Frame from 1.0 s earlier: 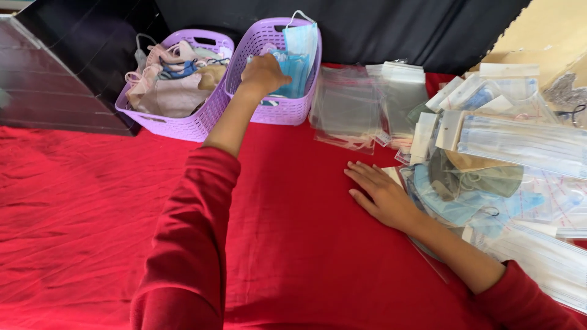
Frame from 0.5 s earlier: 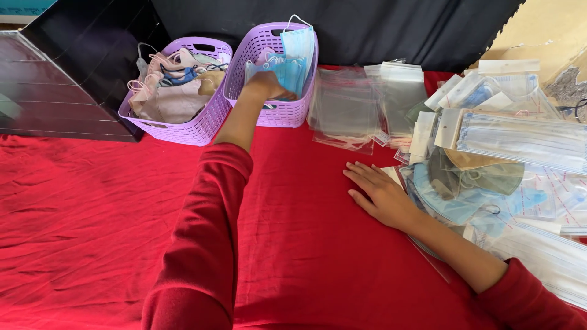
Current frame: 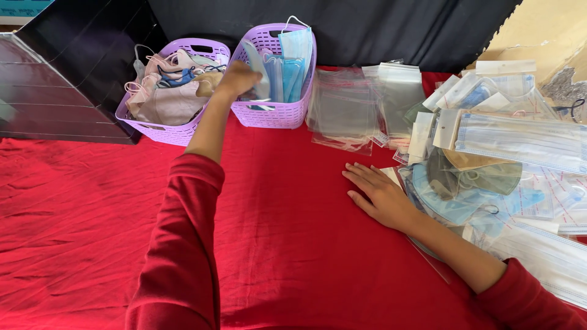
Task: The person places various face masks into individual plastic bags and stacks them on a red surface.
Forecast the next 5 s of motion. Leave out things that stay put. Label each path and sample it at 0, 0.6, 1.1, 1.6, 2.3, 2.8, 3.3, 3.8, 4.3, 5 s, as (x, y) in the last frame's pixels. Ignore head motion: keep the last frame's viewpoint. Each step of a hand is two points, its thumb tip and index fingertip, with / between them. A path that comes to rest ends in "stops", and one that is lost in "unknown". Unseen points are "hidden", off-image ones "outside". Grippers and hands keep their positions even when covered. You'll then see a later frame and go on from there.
light blue surgical mask: (257, 73) (310, 168) (317, 199) (317, 198) (320, 186) (300, 147) (325, 152) (333, 162) (355, 156) (331, 170)
clear plastic bag with white header: hidden hidden hidden (389, 135) (313, 178) (286, 147) (302, 151) (288, 156) (245, 126) (270, 143)
left hand: (261, 79)/(258, 80) (304, 160)/(287, 115) (313, 189)/(324, 180) (306, 163)/(325, 178) (315, 177)/(323, 161) (290, 158)/(295, 135) (273, 142)/(280, 125) (288, 152)/(293, 137) (242, 129)/(251, 117) (301, 157)/(298, 142)
right hand: (349, 193)/(342, 174) (373, 172)/(366, 158) (404, 148)/(405, 148) (384, 169)/(380, 164) (351, 205)/(347, 181) (361, 186)/(343, 173) (368, 169)/(363, 174) (377, 169)/(371, 165) (398, 157)/(391, 150) (378, 167)/(372, 161)

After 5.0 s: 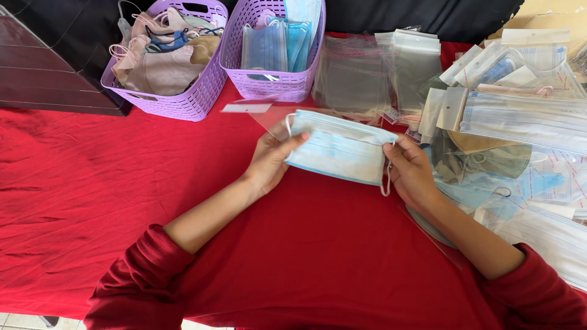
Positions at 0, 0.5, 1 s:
clear plastic bag with white header: (273, 117) (291, 111) (285, 112)
left hand: (307, 133)/(303, 116) (307, 132)/(299, 117) (291, 124)/(294, 111)

